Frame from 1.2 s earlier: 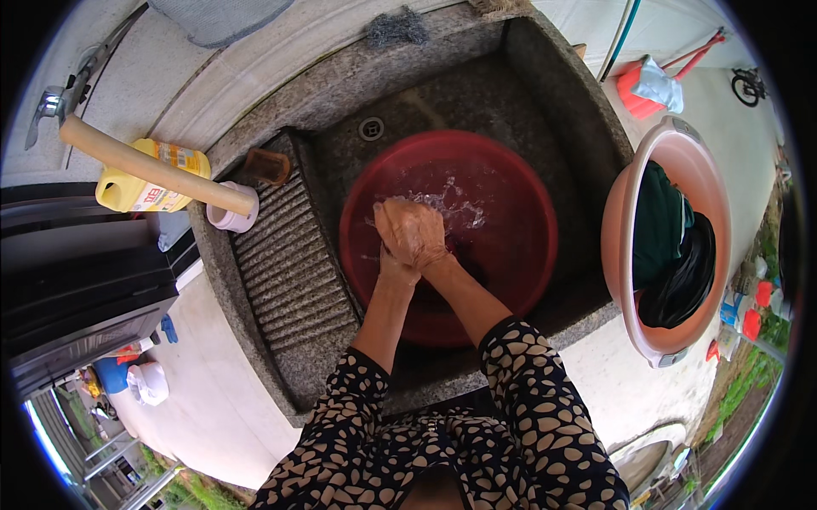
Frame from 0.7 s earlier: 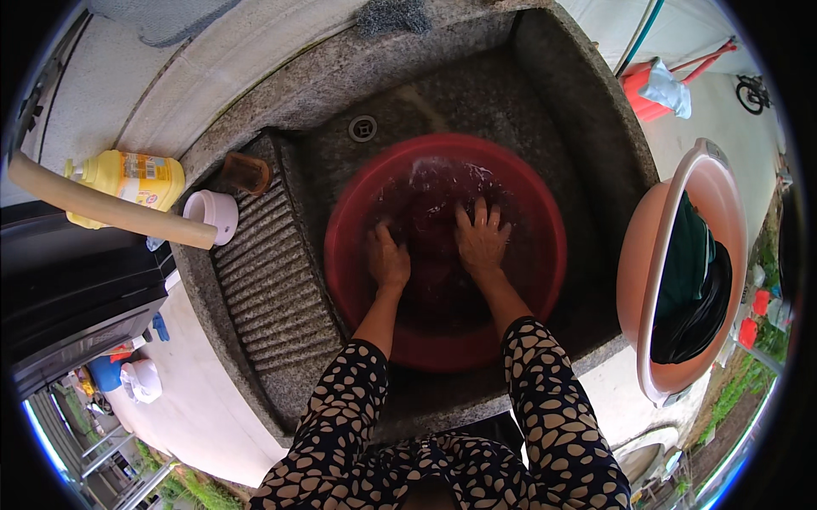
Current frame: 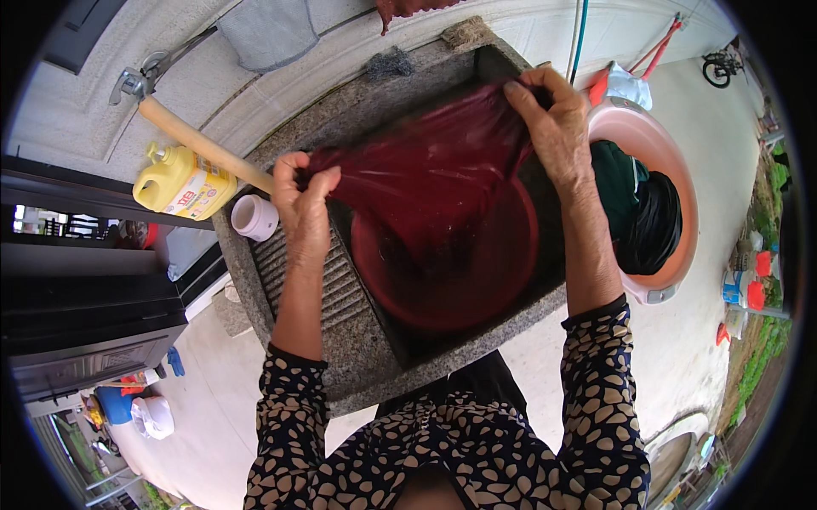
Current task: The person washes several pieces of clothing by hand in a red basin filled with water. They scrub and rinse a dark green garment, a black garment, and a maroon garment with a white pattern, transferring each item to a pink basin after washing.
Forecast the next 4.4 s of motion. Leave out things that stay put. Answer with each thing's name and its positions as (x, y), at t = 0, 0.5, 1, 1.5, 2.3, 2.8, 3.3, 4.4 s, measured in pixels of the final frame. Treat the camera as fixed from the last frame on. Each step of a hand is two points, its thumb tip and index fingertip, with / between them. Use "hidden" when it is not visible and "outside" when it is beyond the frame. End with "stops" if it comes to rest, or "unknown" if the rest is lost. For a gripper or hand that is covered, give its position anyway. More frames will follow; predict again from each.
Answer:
maroon garment with white pattern: (428, 172) (448, 210) (456, 239) (402, 210) (437, 252) (417, 254) (404, 231) (409, 255)
left hand: (335, 168)/(312, 162) (411, 226)/(407, 212) (455, 281)/(449, 263) (415, 211)/(414, 200) (419, 261)/(415, 241) (384, 250)/(415, 234) (393, 228)/(407, 217) (374, 262)/(404, 252)
right hand: (510, 88)/(520, 87) (486, 188)/(485, 175) (467, 275)/(458, 270) (423, 273)/(411, 212) (460, 226)/(446, 208) (403, 306)/(391, 272) (374, 224)/(400, 228) (380, 312)/(390, 303)

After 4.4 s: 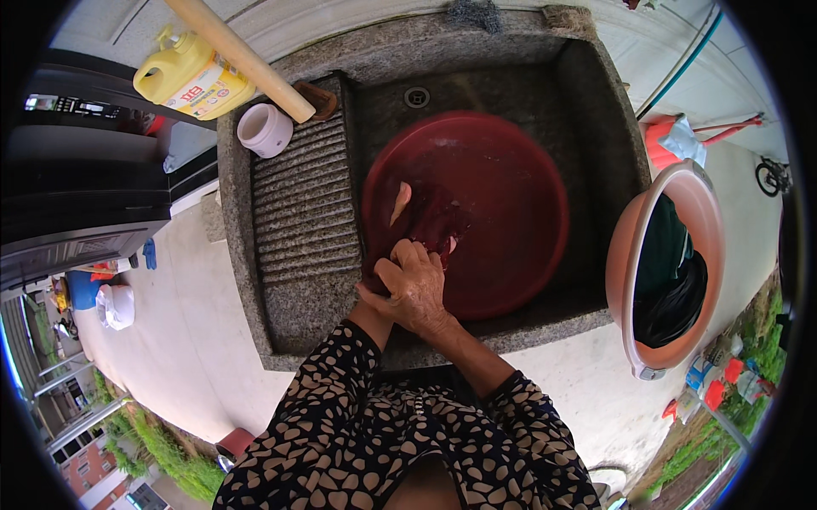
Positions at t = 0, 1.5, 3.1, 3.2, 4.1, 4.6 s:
maroon garment with white pattern: (425, 227) (426, 217) (458, 208) (458, 208) (487, 191) (452, 191)
left hand: (383, 221)/(420, 219) (401, 208)/(431, 193) (459, 218)/(451, 187) (458, 218)/(449, 187) (444, 246)/(444, 242) (410, 213)/(430, 222)
right hand: (374, 281)/(388, 275) (387, 250)/(402, 252) (479, 208)/(489, 188) (478, 208)/(488, 188) (562, 175)/(519, 125) (535, 159)/(495, 134)

